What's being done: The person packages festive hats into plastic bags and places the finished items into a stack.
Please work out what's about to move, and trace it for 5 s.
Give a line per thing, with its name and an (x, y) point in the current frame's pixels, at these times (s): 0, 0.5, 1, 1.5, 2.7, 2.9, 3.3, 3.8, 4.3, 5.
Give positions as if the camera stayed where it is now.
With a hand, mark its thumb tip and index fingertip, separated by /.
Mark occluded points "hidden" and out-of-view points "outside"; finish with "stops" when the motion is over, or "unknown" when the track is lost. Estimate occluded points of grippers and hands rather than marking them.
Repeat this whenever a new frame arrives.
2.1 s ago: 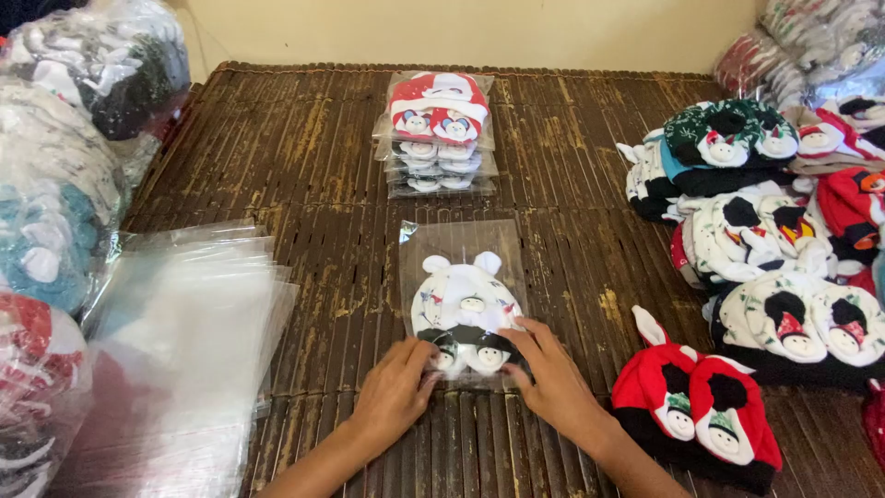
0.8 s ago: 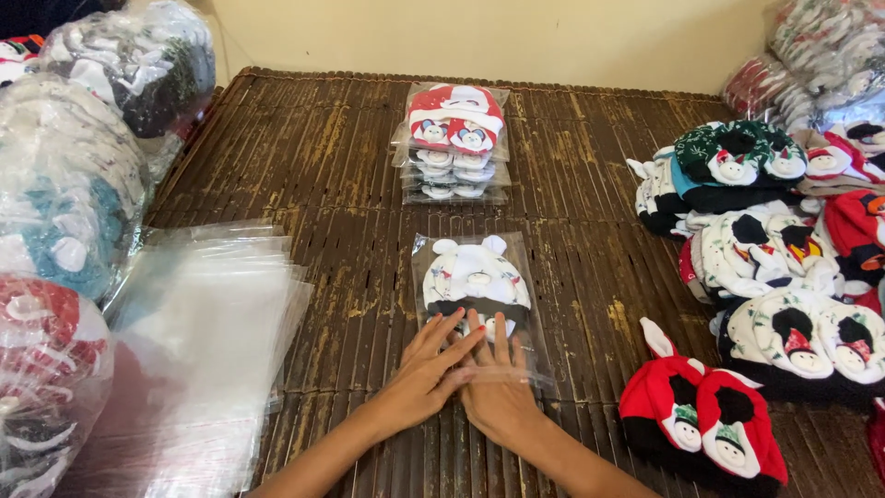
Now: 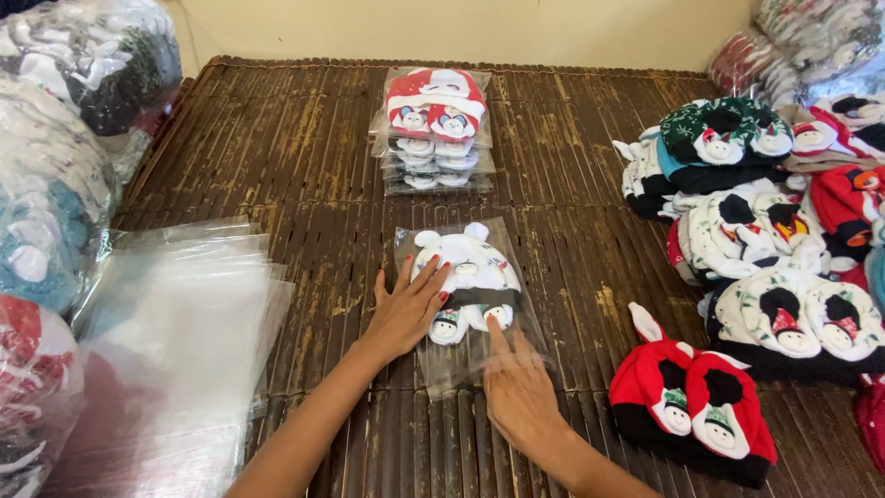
white bear-ear hat set in clear bag: (466, 281) (469, 281) (468, 282) (469, 283) (467, 289) (467, 290) (470, 275) (470, 284) (467, 280) (441, 242)
left hand: (442, 298)/(446, 267) (445, 297)/(448, 263) (444, 304)/(459, 280) (447, 304)/(460, 281) (406, 345)/(405, 342) (412, 347)/(412, 342) (402, 315)/(408, 309) (420, 336)/(419, 333) (431, 292)/(417, 261) (398, 270)/(387, 236)
right hand: (487, 377)/(488, 361) (479, 381)/(496, 380) (473, 377)/(495, 356) (468, 389)/(489, 348) (543, 328)/(543, 331) (536, 321)/(536, 332) (548, 297)/(540, 297) (544, 308)/(540, 312) (521, 316)/(531, 289) (611, 335)/(605, 302)

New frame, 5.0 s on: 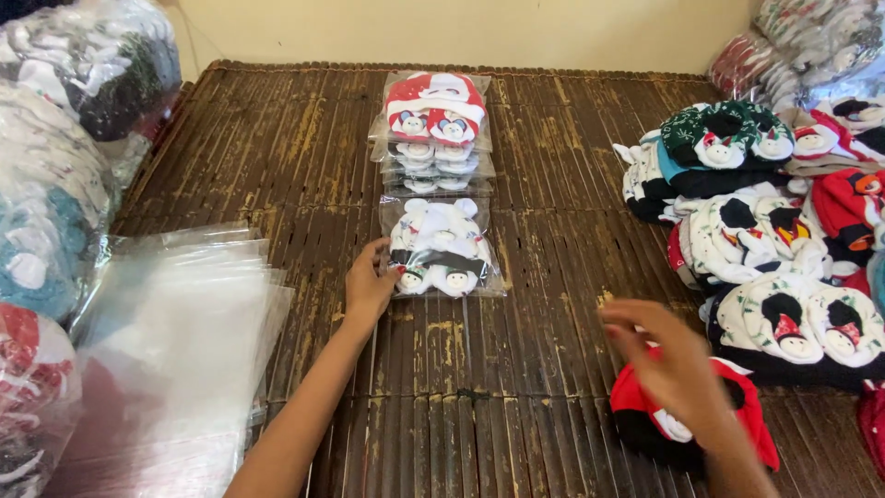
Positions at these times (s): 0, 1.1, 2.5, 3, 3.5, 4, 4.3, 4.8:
red hat with white ears and black brim: (693, 409) (692, 389) (477, 364) (474, 364) (473, 363) (471, 364) (488, 358) (491, 353)
red snowman bootie: (661, 403) (665, 365) (456, 370) (452, 371) (498, 330) (498, 353) (563, 326) (492, 401)
red snowman bootie: (736, 401) (721, 379) (562, 333) (555, 352) stops
left hand: (398, 276)/(388, 242) (440, 312)/(434, 266) (454, 348)/(437, 298) (447, 337)/(441, 333) (438, 324)/(443, 317) (454, 411)/(458, 376) (475, 380)/(473, 371) (498, 379)/(511, 359)
right hand: (611, 341)/(604, 309) (674, 403)/(668, 367) (580, 307)/(583, 301) (451, 417)/(449, 378) (520, 345)/(511, 334) (515, 381)/(504, 356) (568, 347)/(572, 319) (503, 414)/(496, 386)

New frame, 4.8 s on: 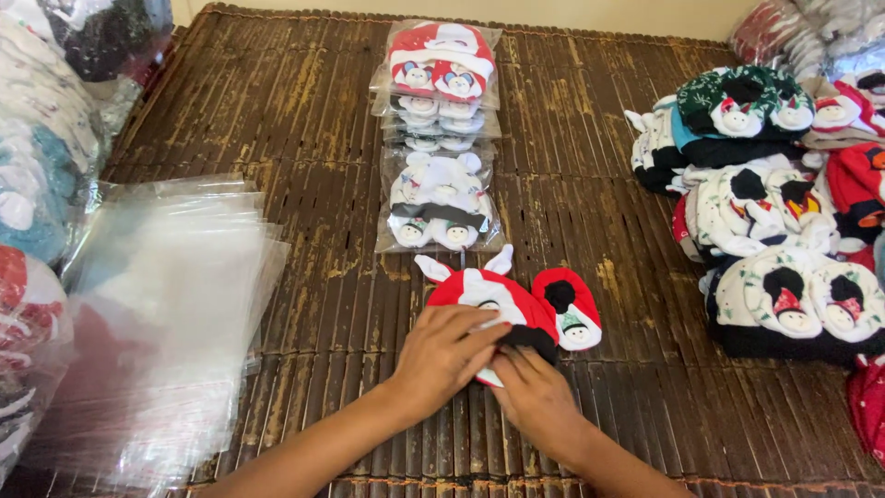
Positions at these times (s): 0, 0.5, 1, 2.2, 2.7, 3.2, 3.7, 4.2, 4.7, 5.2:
red hat with white ears and black brim: (488, 320) (481, 325) (482, 326) (475, 316) (475, 317) (473, 315) (474, 315) (477, 316) (480, 300) (486, 303)
red snowman bootie: (487, 368) (470, 386) (470, 386) (465, 376) (462, 378) (464, 381) (464, 381) (464, 381) (464, 372) (465, 364)
red snowman bootie: (567, 308) (567, 308) (567, 308) (567, 308) (567, 308) (567, 308) (571, 299) (496, 380) (501, 369) (504, 362)
left hand: (494, 346)/(508, 326) (448, 332)/(462, 293) (458, 302)/(479, 278) (451, 315)/(456, 296) (455, 321)/(454, 298) (457, 322)/(454, 294) (493, 347)/(496, 335) (500, 331)/(507, 326) (485, 371)/(491, 362) (452, 374)/(462, 363)
right hand: (497, 381)/(491, 354) (525, 391)/(504, 376) (496, 386)/(476, 352) (474, 408)/(465, 389) (478, 374)/(482, 359) (514, 360)/(508, 349) (588, 323)/(578, 299) (507, 411)/(482, 383) (507, 390)/(502, 347) (513, 380)/(504, 343)

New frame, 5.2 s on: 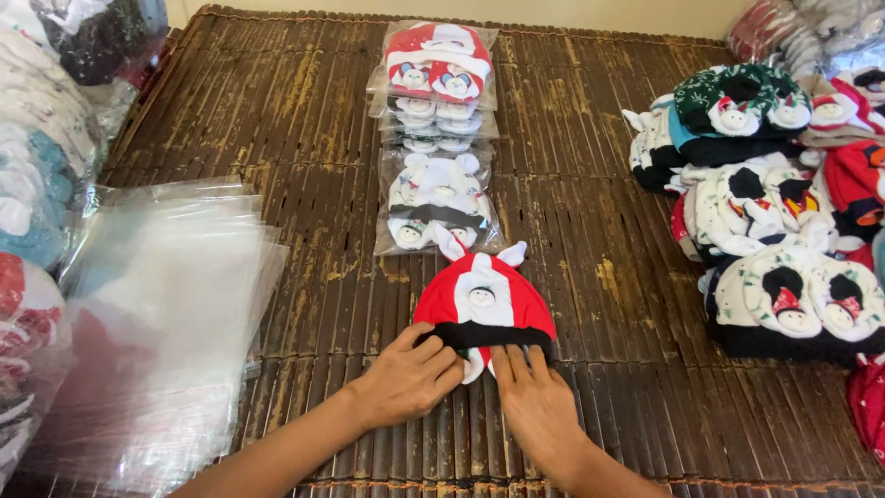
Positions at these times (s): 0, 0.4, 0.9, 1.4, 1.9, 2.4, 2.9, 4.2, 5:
red hat with white ears and black brim: (484, 303) (478, 303) (480, 307) (478, 306) (475, 307) (470, 312) (470, 312) (484, 308) (530, 412)
red snowman bootie: (463, 365) (463, 367) (465, 371) (462, 376) (470, 379) (451, 377) (451, 377) (462, 375) (487, 422)
red snowman bootie: (503, 362) (509, 368) (513, 369) (517, 370) (518, 369) (509, 373) (509, 373) (518, 369) (589, 452)
clear plastic bag: hidden hidden hidden hidden hidden (164, 340) (256, 260) (426, 255) (446, 291)
left hand: (451, 374)/(460, 363) (457, 380)/(465, 365) (455, 397)/(466, 386) (457, 370)/(468, 362) (481, 384)/(490, 346) (173, 341)/(179, 313) (281, 262)/(278, 269) (453, 317)/(456, 314) (478, 329)/(446, 349)
right hand: (511, 380)/(502, 343) (511, 364)/(501, 339) (483, 351)/(479, 341) (531, 355)/(524, 353) (528, 358)/(522, 340) (568, 362)/(556, 348) (486, 353)/(467, 309) (497, 306)/(511, 296) (570, 396)/(558, 368)

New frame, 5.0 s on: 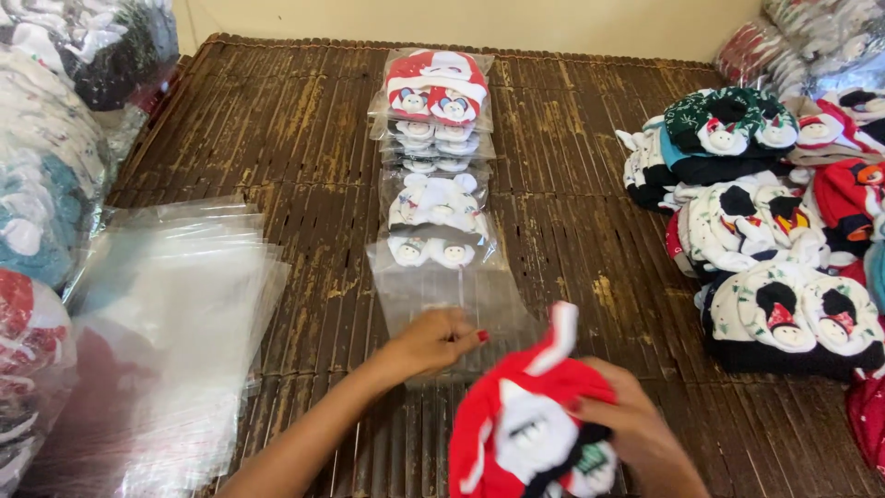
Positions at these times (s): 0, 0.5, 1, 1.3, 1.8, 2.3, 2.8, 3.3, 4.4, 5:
red hat with white ears and black brim: (532, 426) (494, 396) (502, 387) (512, 381) (512, 377) (505, 376) (506, 376) (500, 369) (500, 334) (501, 327)
red snowman bootie: (489, 435) (507, 470) (493, 464) (494, 462) (498, 457) (496, 461) (500, 468) (497, 453) (491, 402) (496, 400)
red snowman bootie: (592, 466) hidden hidden hidden (544, 435) (546, 433) (548, 430) (551, 428) (543, 382) (541, 382)
clear plastic bag: (449, 304) (442, 294) (436, 289) (435, 290) (439, 286) (446, 295) (457, 301) (454, 300) (480, 280) (463, 279)
left hand: (480, 343)/(449, 363) (469, 337)/(486, 329) (499, 369)/(499, 326) (497, 352)/(499, 303) (513, 366)/(515, 318) (503, 358)/(494, 309) (508, 382)/(494, 317) (494, 411)/(490, 359) (429, 325)/(432, 316) (467, 335)/(465, 306)
right hand: (572, 410)/(560, 382) (478, 412)/(472, 372) (471, 392)/(481, 340) (470, 394)/(477, 352) (483, 379)/(477, 349) (484, 397)/(481, 382) (485, 420)/(481, 403) (547, 388)/(544, 374) (562, 354)/(545, 347) (536, 352)/(542, 319)

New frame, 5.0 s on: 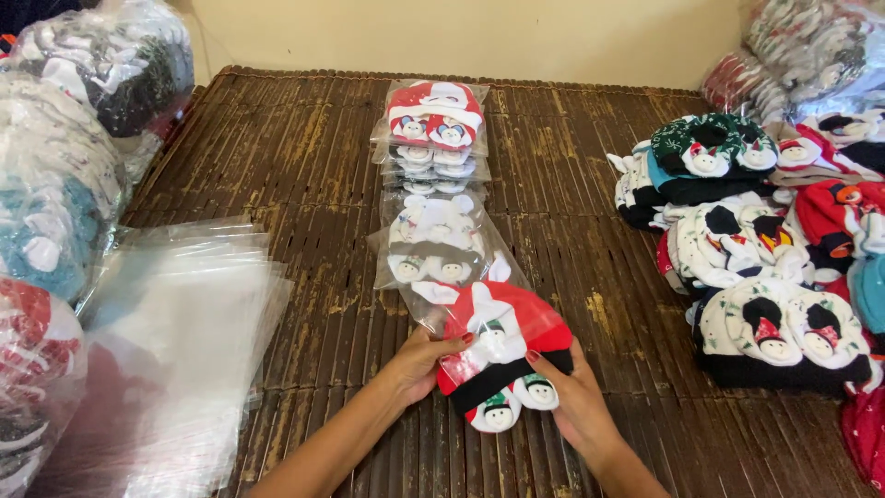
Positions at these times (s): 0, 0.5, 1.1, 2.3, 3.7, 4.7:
red hat with white ears and black brim: (498, 338) (510, 340) (500, 351) (499, 367) (461, 375) (473, 358)
red snowman bootie: (492, 408) (523, 410) (516, 417) (525, 441) hidden (461, 423)
red snowman bootie: (536, 390) (558, 383) (542, 388) (552, 404) hidden (501, 421)
clear plastic bag: (460, 290) (459, 286) (454, 311) (447, 340) (437, 349) (469, 342)
left hand: (465, 345)/(463, 318) (461, 355)/(463, 313) (464, 357)/(473, 352) (491, 491)/outside (513, 447)/(530, 391) (446, 439)/(454, 399)
right hand: (532, 362)/(538, 329) (550, 352)/(533, 348) (530, 364)/(531, 338) (546, 397)/(531, 382) (527, 414)/(508, 397) (547, 419)/(536, 385)

